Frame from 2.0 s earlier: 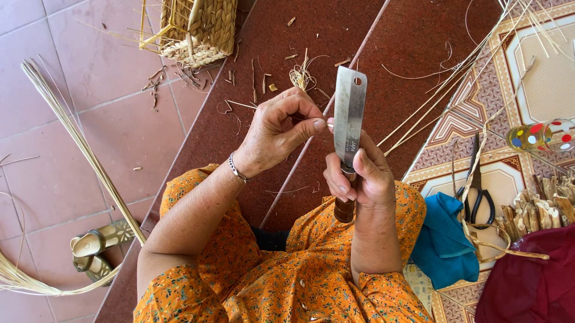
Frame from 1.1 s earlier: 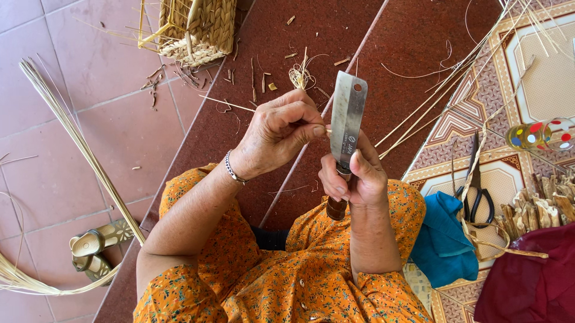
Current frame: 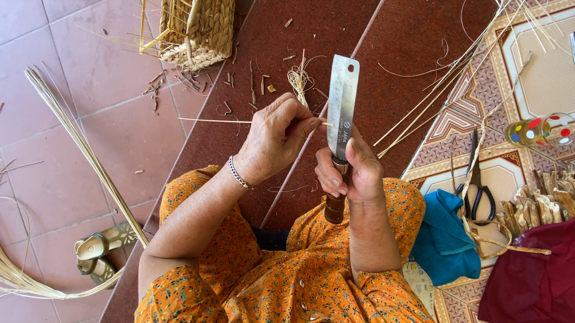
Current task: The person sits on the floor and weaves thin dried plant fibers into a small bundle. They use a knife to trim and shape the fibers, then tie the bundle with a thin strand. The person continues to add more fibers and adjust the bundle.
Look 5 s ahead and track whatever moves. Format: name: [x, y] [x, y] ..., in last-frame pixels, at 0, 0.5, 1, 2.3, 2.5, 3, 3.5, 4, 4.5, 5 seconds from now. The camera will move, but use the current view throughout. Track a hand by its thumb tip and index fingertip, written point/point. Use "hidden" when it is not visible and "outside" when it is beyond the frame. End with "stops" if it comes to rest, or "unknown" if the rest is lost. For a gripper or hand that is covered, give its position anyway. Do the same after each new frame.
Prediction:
cleaver knife with wooden handle: [340, 138] [334, 138] [347, 136] [339, 136] [334, 136] [344, 135] [345, 135] [335, 124] [332, 117] [469, 133]
thin pale fiber strip: [250, 122] [254, 127] [277, 124] [308, 130] [318, 127] [327, 128] [345, 129] [340, 122] [342, 107] [327, 119]
left hand: [316, 122]/[303, 121] [319, 125]/[305, 124] [315, 126]/[304, 125] [317, 128]/[308, 131] [319, 128]/[310, 130] [313, 129]/[307, 127] [313, 127]/[309, 125] [312, 117]/[308, 100] [316, 139]/[316, 143] [293, 158]/[291, 159]
right hand: [357, 141]/[320, 122] [353, 138]/[325, 119] [362, 136]/[319, 120] [356, 137]/[323, 123] [349, 139]/[322, 125] [360, 142]/[322, 127] [360, 140]/[321, 125] [344, 131]/[333, 129] [328, 131]/[341, 110] [482, 133]/[493, 122]

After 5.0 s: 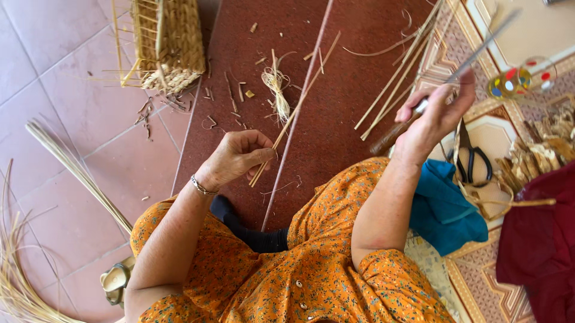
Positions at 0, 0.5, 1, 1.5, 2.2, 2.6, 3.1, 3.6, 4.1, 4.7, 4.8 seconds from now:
cleaver knife with wooden handle: [440, 90] [481, 127] [460, 120] [453, 118] [320, 146] [290, 125] [302, 123] [303, 125] [305, 127] [300, 128] [299, 129]
thin pale fiber strip: [296, 108] [383, 108] hidden hidden hidden hidden hidden hidden hidden hidden hidden
thin pale fiber strip: hidden hidden hidden [384, 88] [219, 92] [241, 91] [217, 117] [215, 112] [214, 113] [211, 116] [212, 118]
left hand: [272, 153]/[271, 154] [369, 120]/[369, 117] [408, 66]/[398, 64] [389, 79]/[390, 80] [273, 102]/[275, 100] [261, 110]/[269, 122] [271, 111]/[269, 109] [278, 114]/[275, 113] [280, 116]/[276, 115] [279, 119]/[272, 119] [279, 120]/[272, 120]
right hand: [450, 87]/[463, 73] [503, 129]/[500, 113] [477, 121]/[469, 107] [473, 119]/[461, 105] [320, 127]/[296, 99] [300, 126]/[280, 103] [316, 123]/[280, 110] [319, 126]/[283, 108] [323, 128]/[285, 111] [318, 131]/[283, 113] [317, 133]/[282, 116]

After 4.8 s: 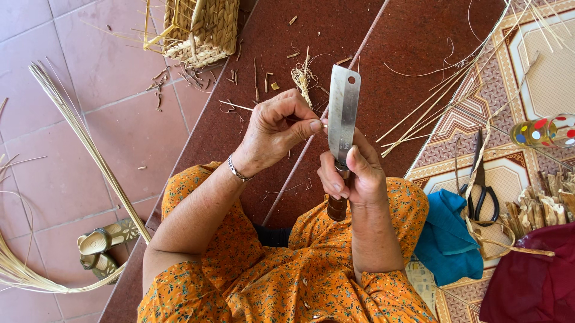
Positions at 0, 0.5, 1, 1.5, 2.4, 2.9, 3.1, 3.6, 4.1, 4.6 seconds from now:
cleaver knife with wooden handle: [341, 141] [338, 141] [347, 138] [328, 145] [337, 141] [353, 139] [336, 127] [349, 120] [353, 131] [340, 143]
thin pale fiber strip: [253, 109] [256, 112] [265, 124] [268, 137] [288, 126] [299, 124] [303, 122] [288, 114] [276, 116] [264, 118]
left hand: [320, 127]/[313, 125] [320, 131]/[313, 129] [316, 127]/[302, 125] [311, 134]/[302, 134] [302, 124]/[298, 127] [313, 124]/[305, 128] [314, 121]/[307, 126] [299, 106]/[297, 111] [305, 115]/[303, 110] [316, 129]/[312, 124]
right hand: [359, 150]/[326, 124] [356, 148]/[325, 124] [364, 142]/[316, 125] [347, 154]/[317, 140] [356, 146]/[317, 125] [373, 139]/[331, 113] [341, 133]/[327, 111] [350, 116]/[344, 94] [360, 142]/[342, 108] [358, 151]/[321, 120]

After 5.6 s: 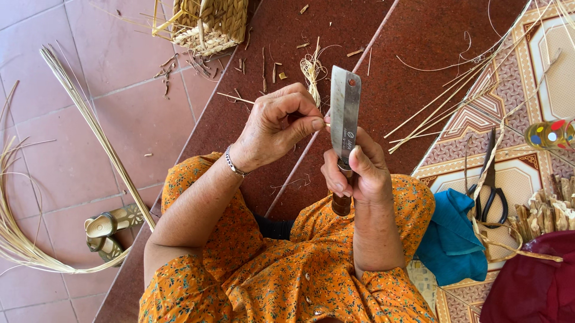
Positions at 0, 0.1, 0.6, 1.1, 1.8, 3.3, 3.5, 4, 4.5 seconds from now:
cleaver knife with wooden handle: [343, 139] [343, 139] [344, 137] [355, 139] [345, 137] [345, 132] [343, 131] [352, 125] [354, 166]
thin pale fiber strip: [268, 108] [268, 107] [267, 117] [273, 112] [277, 115] [284, 118] [288, 123] [303, 118] [310, 152]
left hand: [323, 124]/[313, 121] [323, 124]/[314, 121] [321, 129]/[319, 120] [318, 126]/[307, 122] [322, 125]/[313, 120] [318, 123]/[307, 123] [322, 123]/[310, 125] [318, 118]/[311, 117] [316, 154]/[310, 148]
right hand: [360, 150]/[328, 121] [361, 149]/[329, 121] [362, 146]/[330, 120] [372, 151]/[324, 128] [365, 143]/[324, 118] [363, 135]/[322, 121] [359, 135]/[323, 121] [369, 129]/[332, 114] [370, 197]/[329, 159]

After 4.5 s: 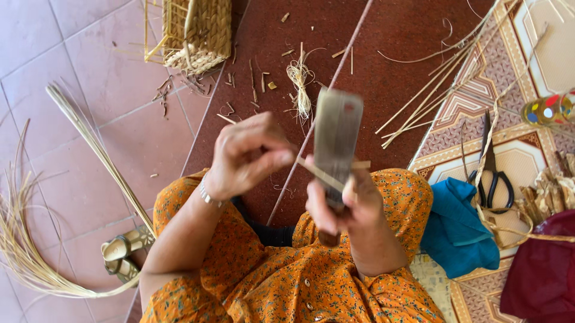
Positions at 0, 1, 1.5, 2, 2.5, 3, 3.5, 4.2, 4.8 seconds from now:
cleaver knife with wooden handle: [334, 163] [352, 145] [360, 137] [362, 109] [370, 110] [361, 105] [324, 124] [324, 137] [314, 136]
thin pale fiber strip: [289, 154] [269, 234] [287, 223] [292, 119] [304, 122] [299, 118] [261, 120] [247, 112] [249, 116]
left hand: [295, 156]/[290, 151] [298, 269]/[291, 237] [282, 219]/[277, 200] [290, 121]/[297, 116] [301, 128]/[307, 128] [285, 128]/[291, 125] [293, 112]/[298, 111] [295, 125]/[290, 121] [300, 129]/[294, 124]
right hand: [353, 193]/[309, 159] [371, 283]/[333, 277] [373, 156]/[340, 120] [372, 110]/[350, 88] [386, 112]/[361, 81] [377, 115]/[365, 84] [339, 135]/[308, 108] [340, 152]/[307, 122] [330, 154]/[310, 131]

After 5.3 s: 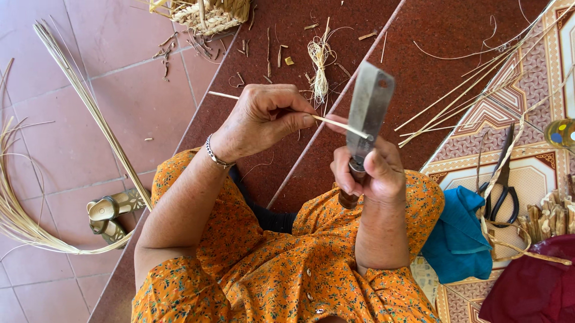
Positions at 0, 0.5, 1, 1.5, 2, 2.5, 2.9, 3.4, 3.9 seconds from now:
cleaver knife with wooden handle: [361, 135] [335, 137] [351, 133] [329, 136] [325, 136] [328, 105] [342, 102] [386, 109] [532, 186]
thin pale fiber strip: [289, 110] [294, 120] [310, 118] [323, 133] [355, 154] [328, 105] [319, 119] [307, 110] [427, 126]
left hand: [313, 122]/[308, 118] [314, 133]/[312, 125] [302, 119]/[297, 115] [310, 133]/[306, 123] [307, 128]/[303, 122] [311, 137]/[312, 147] [302, 145]/[298, 155] [296, 139]/[298, 138] [433, 128]/[427, 123]
right hand: [376, 156]/[331, 117] [353, 148]/[320, 123] [367, 153]/[323, 112] [348, 151]/[329, 133] [344, 154]/[318, 128] [325, 126]/[336, 98] [341, 116]/[383, 73] [381, 127]/[412, 88] [560, 198]/[557, 174]

